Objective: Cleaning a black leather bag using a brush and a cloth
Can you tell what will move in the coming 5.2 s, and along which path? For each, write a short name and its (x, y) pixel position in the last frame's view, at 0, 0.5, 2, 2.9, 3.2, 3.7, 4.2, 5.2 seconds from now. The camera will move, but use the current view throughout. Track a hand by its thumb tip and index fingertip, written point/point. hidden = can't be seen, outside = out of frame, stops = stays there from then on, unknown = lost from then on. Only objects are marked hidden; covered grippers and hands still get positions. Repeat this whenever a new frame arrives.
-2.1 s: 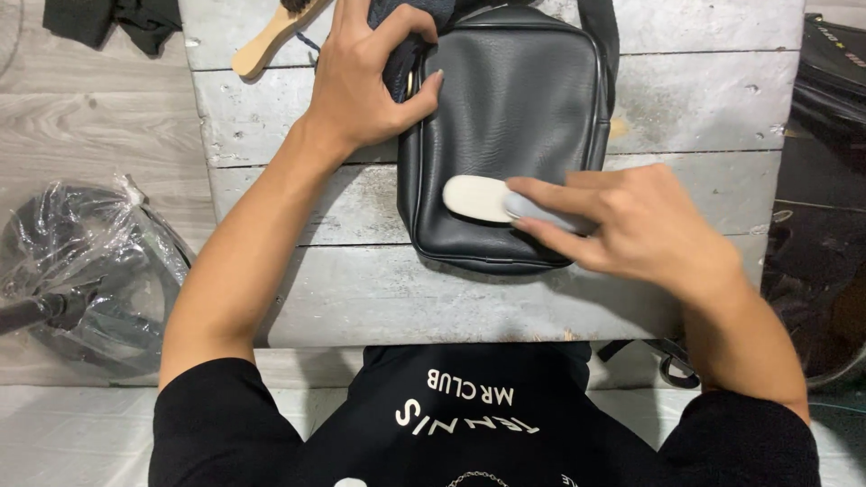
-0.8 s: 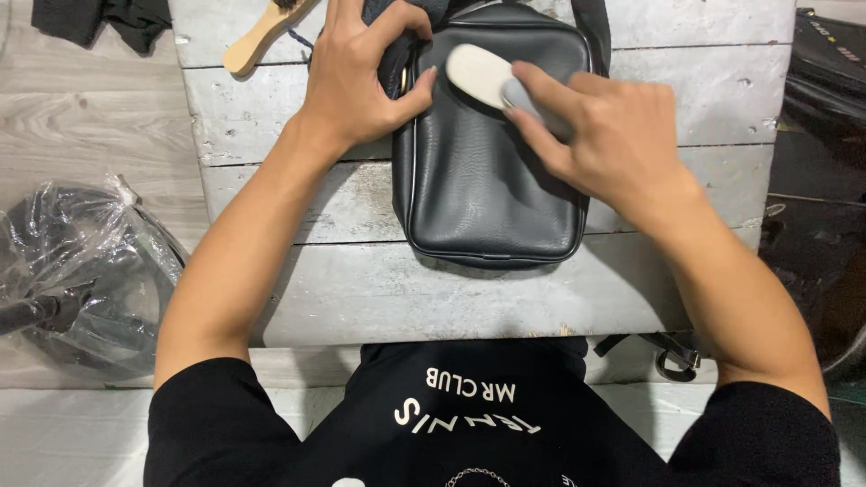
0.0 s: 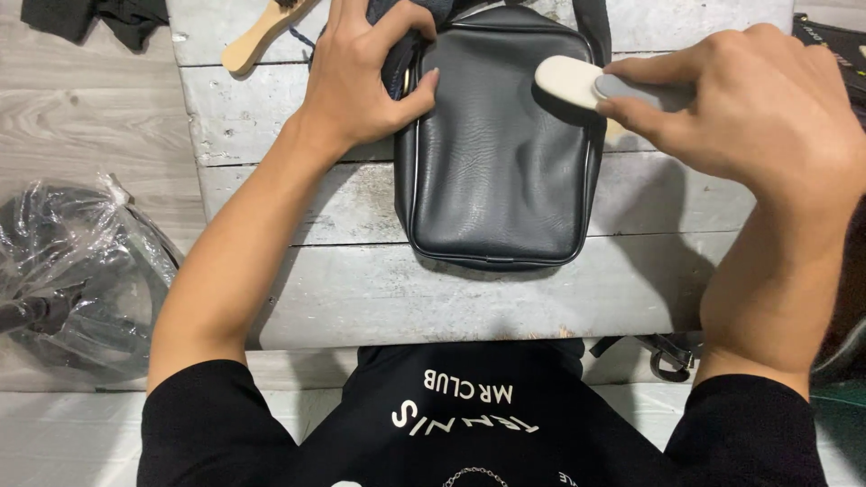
white brush with grey handle: (602, 89) (577, 98) (564, 216) (558, 125) (554, 220) (553, 123) (558, 117) (547, 227)
left hand: (433, 76)/(426, 37) (433, 75)/(425, 39) (429, 72)/(426, 36) (429, 72)/(424, 37) (430, 73)/(425, 37) (429, 70)/(425, 34) (429, 69)/(423, 37) (429, 52)/(402, 50)
right hand: (597, 103)/(603, 63) (576, 112)/(581, 77) (579, 232)/(564, 198) (558, 152)/(562, 112) (567, 229)/(551, 185) (554, 148)/(556, 105) (552, 152)/(555, 100) (574, 248)/(543, 210)

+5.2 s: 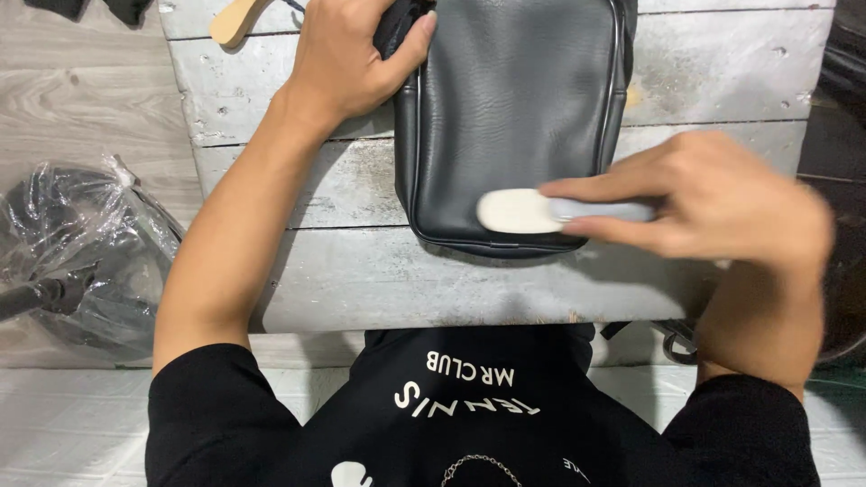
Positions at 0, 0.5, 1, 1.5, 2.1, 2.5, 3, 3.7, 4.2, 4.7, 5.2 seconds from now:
white brush with grey handle: (555, 211) (592, 216) (598, 217) (567, 106) (559, 140) (534, 73) (502, 50) (518, 207) (548, 196) (551, 135) (579, 95)
left hand: (428, 19)/(399, 17) (428, 21)/(419, 10) (429, 25)/(425, 3) stops
right hand: (583, 234)/(551, 193) (608, 236)/(572, 195) (606, 238)/(572, 201) (564, 144)/(564, 95) (571, 152)/(571, 99) (545, 89)/(556, 39) (517, 69)/(520, 18) (533, 215)/(520, 169) (565, 206)/(558, 155) (564, 152)/(556, 109) (575, 141)/(575, 91)

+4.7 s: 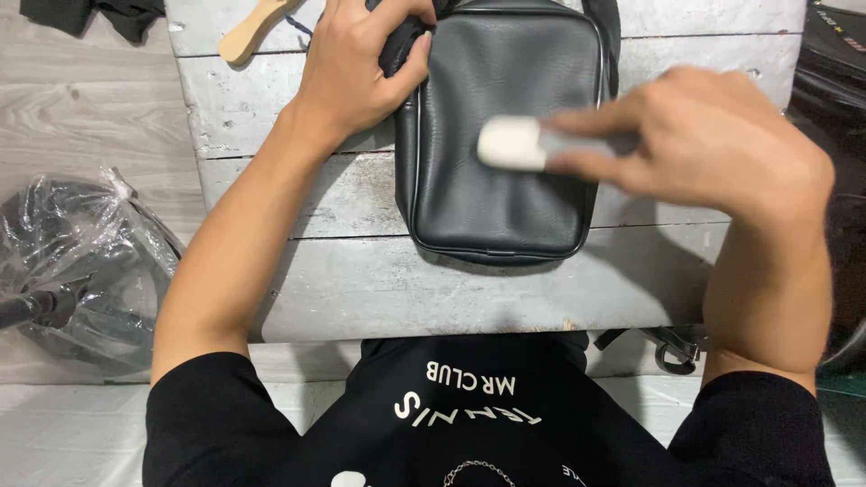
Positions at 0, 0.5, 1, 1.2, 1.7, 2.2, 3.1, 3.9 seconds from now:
white brush with grey handle: (547, 145) (572, 107) (540, 195) (569, 128) (519, 165) (505, 208) (527, 184) (561, 157)
right hand: (559, 160)/(551, 120) (569, 150)/(568, 104) (562, 216)/(536, 172) (582, 157)/(575, 117) (536, 193)/(527, 143) (529, 233)/(507, 185) (543, 211)/(527, 164) (583, 184)/(565, 144)

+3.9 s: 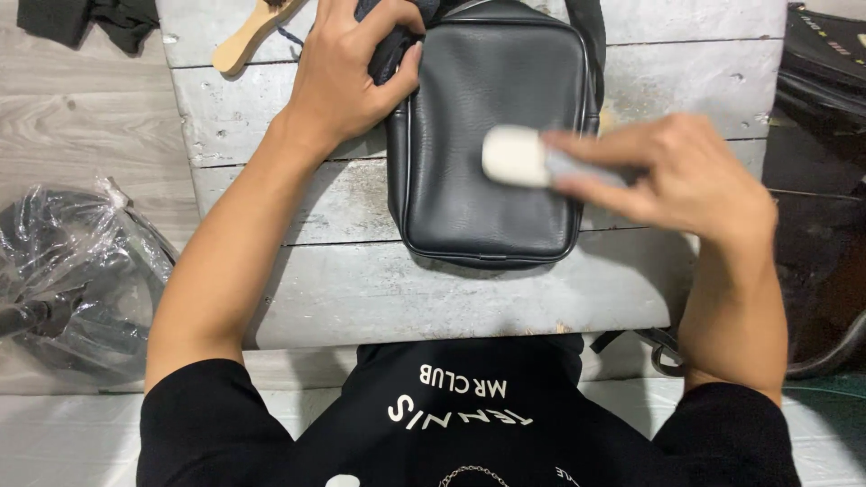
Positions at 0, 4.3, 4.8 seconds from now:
white brush with grey handle: (549, 161) (593, 69) (588, 73)
dark grey cloth: (390, 47) hidden (473, 161)
right hand: (570, 187)/(553, 148) (580, 101)/(613, 106) (582, 105)/(612, 100)

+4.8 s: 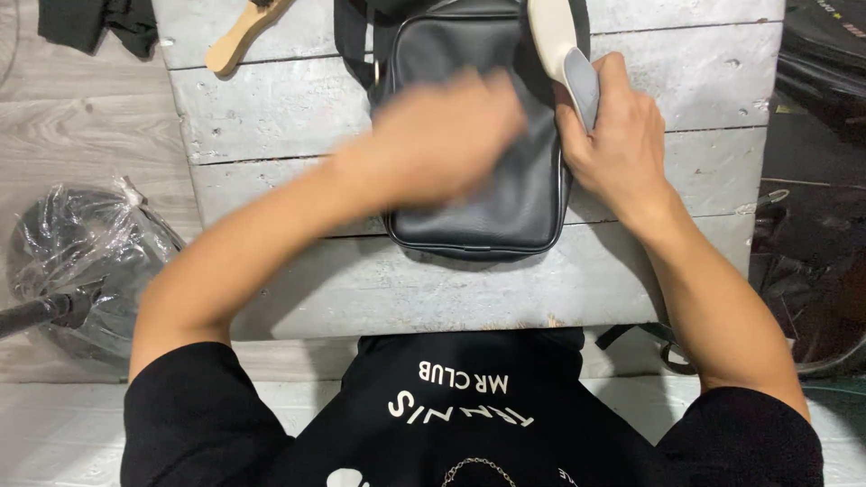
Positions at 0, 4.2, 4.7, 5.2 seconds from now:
white brush with grey handle: (568, 65) (502, 183) (549, 131) (499, 230)
dark grey cloth: (453, 156) (416, 97) (415, 93) (407, 87)
left hand: (474, 140)/(488, 94) (420, 108)/(418, 72) (424, 105)/(421, 67) (429, 93)/(418, 68)
right hand: (563, 97)/(594, 91) (494, 221)/(562, 202) (545, 150)/(604, 141) (516, 257)/(530, 224)

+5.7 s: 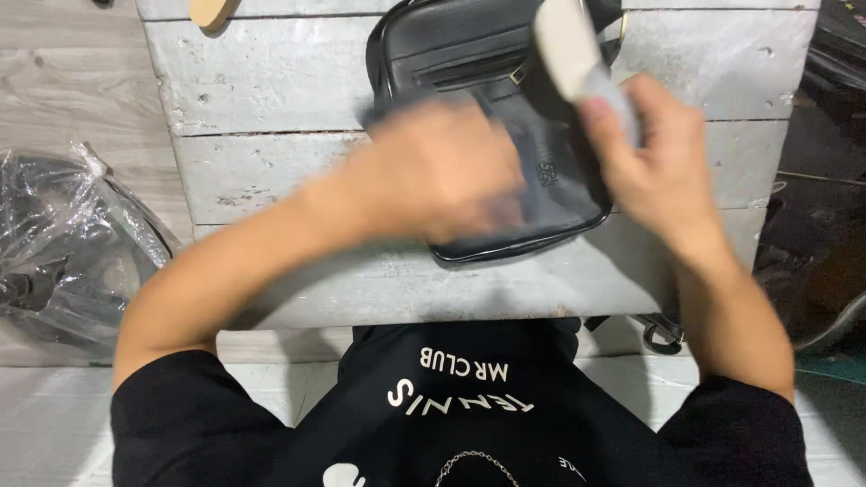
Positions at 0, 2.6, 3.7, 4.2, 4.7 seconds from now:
black leather bag: (498, 122) (483, 126) (499, 140) (505, 138) (493, 136)
white brush with grey handle: (589, 77) (493, 155) (595, 60) (585, 89) (572, 157)
dark grey cloth: (453, 156) (392, 30) (465, 131) (458, 77) (453, 79)
left hand: (526, 216)/(500, 181) (412, 19)/outside (521, 111)/(506, 106) (477, 69)/(457, 43) (472, 64)/(454, 40)
right hand: (591, 102)/(620, 134) (498, 176)/(525, 173) (585, 89)/(625, 85) (585, 112)/(610, 107) (575, 175)/(612, 179)

